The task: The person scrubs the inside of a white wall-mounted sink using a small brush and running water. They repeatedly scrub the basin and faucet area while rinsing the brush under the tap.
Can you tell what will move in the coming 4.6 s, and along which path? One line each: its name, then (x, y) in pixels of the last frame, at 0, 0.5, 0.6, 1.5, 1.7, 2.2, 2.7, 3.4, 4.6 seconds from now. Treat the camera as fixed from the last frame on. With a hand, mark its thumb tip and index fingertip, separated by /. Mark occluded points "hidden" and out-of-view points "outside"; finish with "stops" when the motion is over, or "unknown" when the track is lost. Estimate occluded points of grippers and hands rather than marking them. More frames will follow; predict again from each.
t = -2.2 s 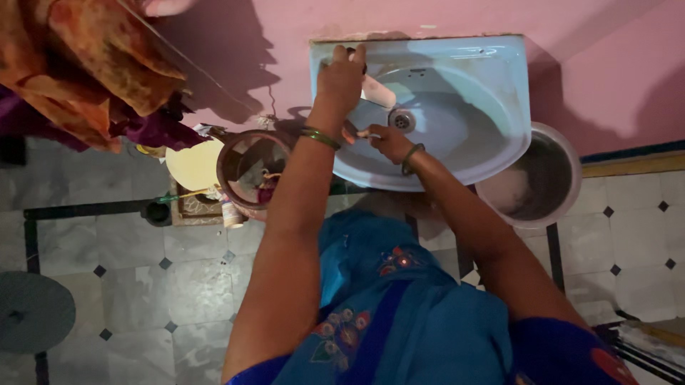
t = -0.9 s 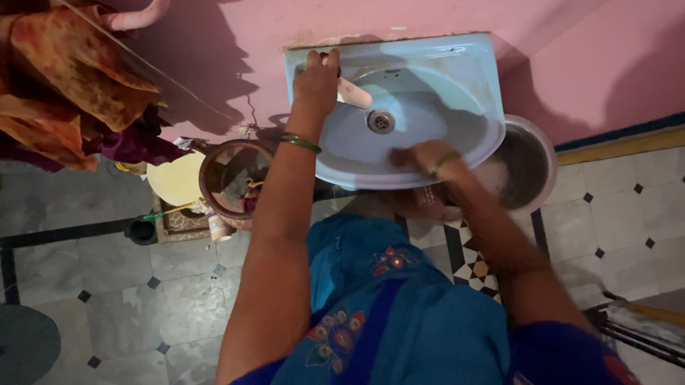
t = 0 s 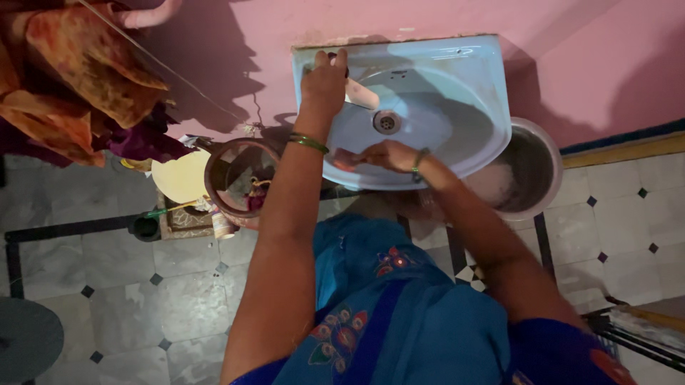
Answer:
small reddish scrub brush: (354, 159) (420, 161) (385, 165) (383, 157) (447, 133) (348, 133) (413, 83) (394, 102) (401, 97)
right hand: (374, 160)/(361, 159) (416, 161)/(425, 174) (397, 165)/(390, 168) (385, 156)/(387, 158) (431, 139)/(439, 137) (367, 138)/(363, 127) (427, 91)/(432, 87) (403, 110)/(398, 111) (414, 101)/(410, 97)

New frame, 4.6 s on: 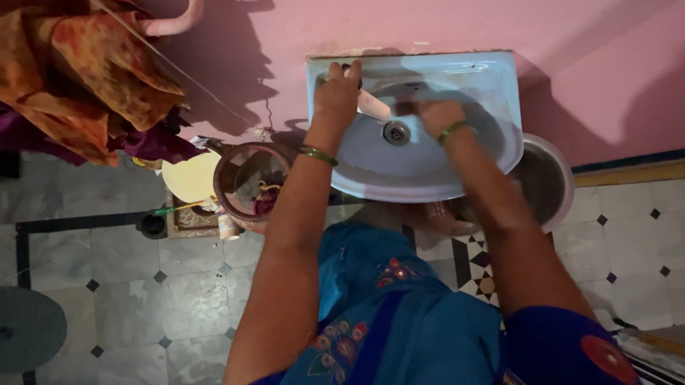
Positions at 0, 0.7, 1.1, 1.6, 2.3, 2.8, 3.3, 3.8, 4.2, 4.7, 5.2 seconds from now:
small reddish scrub brush: (411, 108) (364, 144) (437, 126) (372, 167) (359, 159) (475, 120) (418, 81) (384, 85) (505, 85) (379, 71) (486, 72)
right hand: (424, 113)/(419, 109) (374, 148)/(377, 142) (446, 138)/(437, 129) (385, 168)/(379, 168) (366, 158)/(363, 158) (485, 123)/(479, 117) (436, 96)/(426, 75) (397, 93)/(390, 84) (509, 95)/(515, 93) (395, 91)/(384, 66) (493, 85)/(486, 70)

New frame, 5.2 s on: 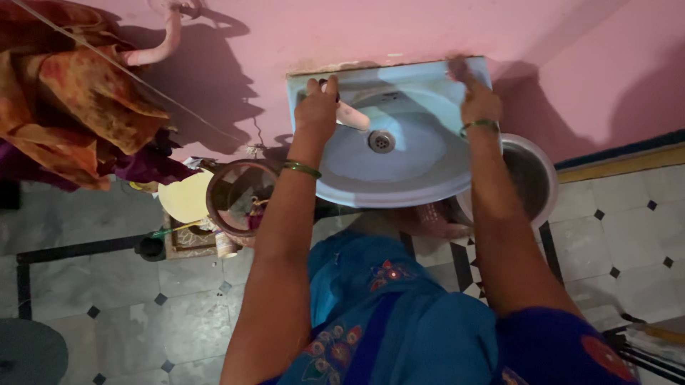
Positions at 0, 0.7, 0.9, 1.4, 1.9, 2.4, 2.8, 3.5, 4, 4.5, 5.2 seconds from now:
small reddish scrub brush: (463, 76) (479, 97) (495, 127) (445, 177) (503, 153) (423, 200) (404, 204) (329, 155) (424, 199) (406, 189) (341, 176)
right hand: (471, 88)/(464, 74) (490, 109)/(478, 93) (501, 140)/(498, 126) (447, 195)/(447, 177) (506, 168)/(507, 152) (431, 216)/(432, 189) (415, 213)/(407, 194) (337, 165)/(330, 155) (430, 212)/(426, 199) (408, 199)/(410, 193) (350, 174)/(346, 172)

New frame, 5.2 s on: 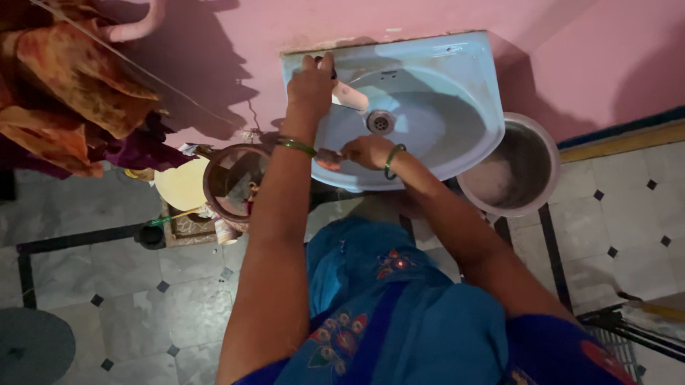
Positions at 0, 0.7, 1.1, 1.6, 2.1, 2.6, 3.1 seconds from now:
small reddish scrub brush: (337, 158) (338, 151) (446, 127) (347, 133) (364, 122) (444, 121) (364, 124)
right hand: (347, 155)/(343, 154) (353, 151)/(348, 149) (430, 133)/(454, 116) (362, 131)/(356, 129) (370, 123)/(375, 125) (441, 120)/(454, 120) (371, 129)/(375, 128)

